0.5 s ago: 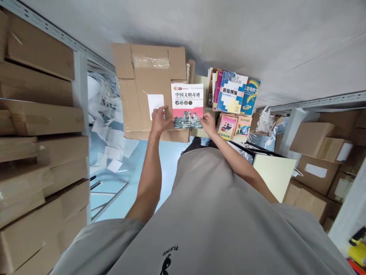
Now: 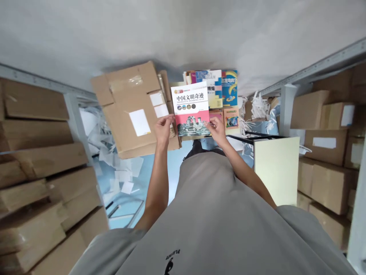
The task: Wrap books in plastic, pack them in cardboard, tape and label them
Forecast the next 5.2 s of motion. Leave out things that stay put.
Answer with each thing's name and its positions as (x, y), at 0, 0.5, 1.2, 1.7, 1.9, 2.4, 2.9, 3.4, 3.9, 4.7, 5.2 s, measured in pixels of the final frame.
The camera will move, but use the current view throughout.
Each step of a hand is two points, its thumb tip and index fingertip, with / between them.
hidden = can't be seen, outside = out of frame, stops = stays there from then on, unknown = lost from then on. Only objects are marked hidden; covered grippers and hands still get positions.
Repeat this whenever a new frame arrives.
white and pink book: (192, 110) (289, 150) (327, 195) (324, 190) (326, 192) (319, 194) (328, 195) (322, 201) (320, 198) (315, 191) (319, 196)
left hand: (172, 116)/(173, 116) (271, 137)/(266, 136) (322, 187)/(306, 180) (322, 196)/(306, 186) (306, 200)/(303, 192) (320, 193)/(305, 183) (318, 208)/(312, 197) (321, 195)/(309, 187) (317, 187)/(306, 180) (309, 199)/(304, 183) (313, 192)/(304, 182)
right hand: (203, 122)/(208, 124) (291, 170)/(283, 170) (322, 211)/(310, 207) (316, 202)/(308, 198) (315, 192)/(312, 188) (323, 207)/(307, 195) (315, 197)/(304, 186) (327, 213)/(313, 201) (328, 215)/(311, 198) (318, 199)/(303, 187) (318, 206)/(312, 198)

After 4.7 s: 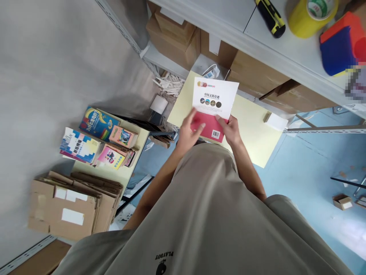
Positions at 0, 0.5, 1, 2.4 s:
white and pink book: (212, 109) (214, 111) (210, 121) (201, 111)
left hand: (208, 126)/(203, 113) (198, 119)/(193, 116) (195, 120)/(189, 115) unknown
right hand: (215, 115)/(211, 114) (217, 123)/(218, 117) (223, 121)/(218, 111) (209, 122)/(207, 110)

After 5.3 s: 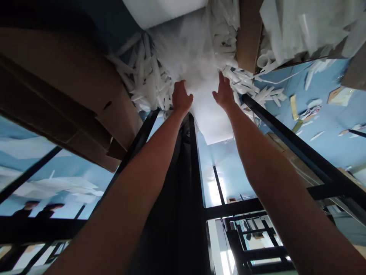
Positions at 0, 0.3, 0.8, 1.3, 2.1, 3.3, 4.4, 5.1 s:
translucent white wrapping sheet: (201, 88) (202, 88) (211, 99) hidden hidden outside outside outside
left hand: (195, 90)/(190, 79) (193, 92)/(192, 92) unknown
right hand: (207, 90)/(215, 75) (208, 89)/(212, 79) (232, 115)/(221, 110) unknown

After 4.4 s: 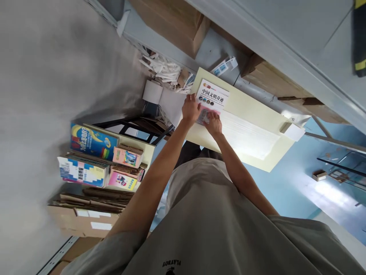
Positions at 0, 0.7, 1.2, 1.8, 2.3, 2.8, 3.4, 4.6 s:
white and pink book: (210, 103) (212, 103) (243, 88) (237, 133) (245, 131) (245, 129) (244, 127) (239, 127)
translucent white wrapping sheet: (236, 131) (233, 130) (234, 130) (226, 124) (218, 125) (218, 125) (215, 121) (219, 124)
left hand: (201, 102)/(197, 95) (208, 90)/(205, 85) (227, 91)/(224, 93) (223, 126)/(217, 119) (214, 131)/(200, 119) (213, 133)/(199, 122) (233, 131)/(228, 129) (223, 129)/(225, 130)
right hand: (204, 121)/(205, 116) (205, 122)/(206, 118) (210, 118)/(208, 119) (244, 131)/(239, 126) (254, 130)/(250, 128) unknown

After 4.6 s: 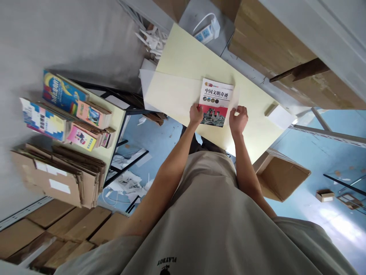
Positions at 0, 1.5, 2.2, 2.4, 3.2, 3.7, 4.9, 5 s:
white and pink book: (214, 103) (207, 101) (223, 117) (220, 113) (205, 102) (200, 100) (197, 104) (197, 104)
translucent white wrapping sheet: (192, 96) (186, 95) (192, 103) (190, 100) (178, 91) (177, 87) (174, 91) (174, 91)
left hand: (200, 106)/(202, 108) (198, 111)/(193, 103) (207, 131)/(216, 121) (208, 137)/(214, 122) (199, 119)/(198, 121) unknown
right hand: (234, 109)/(233, 110) (215, 102)/(220, 105) (228, 118)/(233, 122) (219, 113)/(225, 118) (210, 97)/(212, 90) (201, 86)/(207, 81) (193, 61)/(202, 77) (198, 33)/(204, 65)

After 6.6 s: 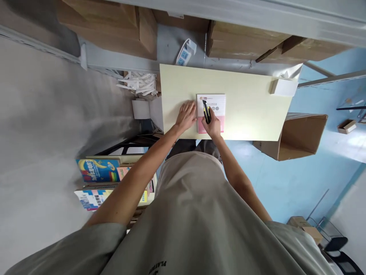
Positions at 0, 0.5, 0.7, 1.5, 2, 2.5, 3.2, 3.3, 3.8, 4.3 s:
yellow and black utility knife: (206, 112) (200, 105) (199, 104) (198, 105) (198, 112) (199, 124) (201, 136) (205, 135) (244, 63) outside
left hand: (195, 118)/(198, 105) (197, 116)/(196, 99) (198, 116)/(197, 98) (200, 116)/(197, 98) (200, 116)/(198, 98) (203, 117)/(198, 98) (204, 116)/(198, 97) (205, 115)/(198, 96) (226, 104)/(220, 64) (229, 78)/(225, 26)
right hand: (203, 117)/(207, 106) (199, 110)/(202, 100) (198, 109)/(202, 98) (197, 111)/(201, 99) (198, 119)/(201, 108) (199, 131)/(200, 119) (203, 143)/(202, 133) (206, 143)/(206, 131) (248, 83)/(253, 57) outside

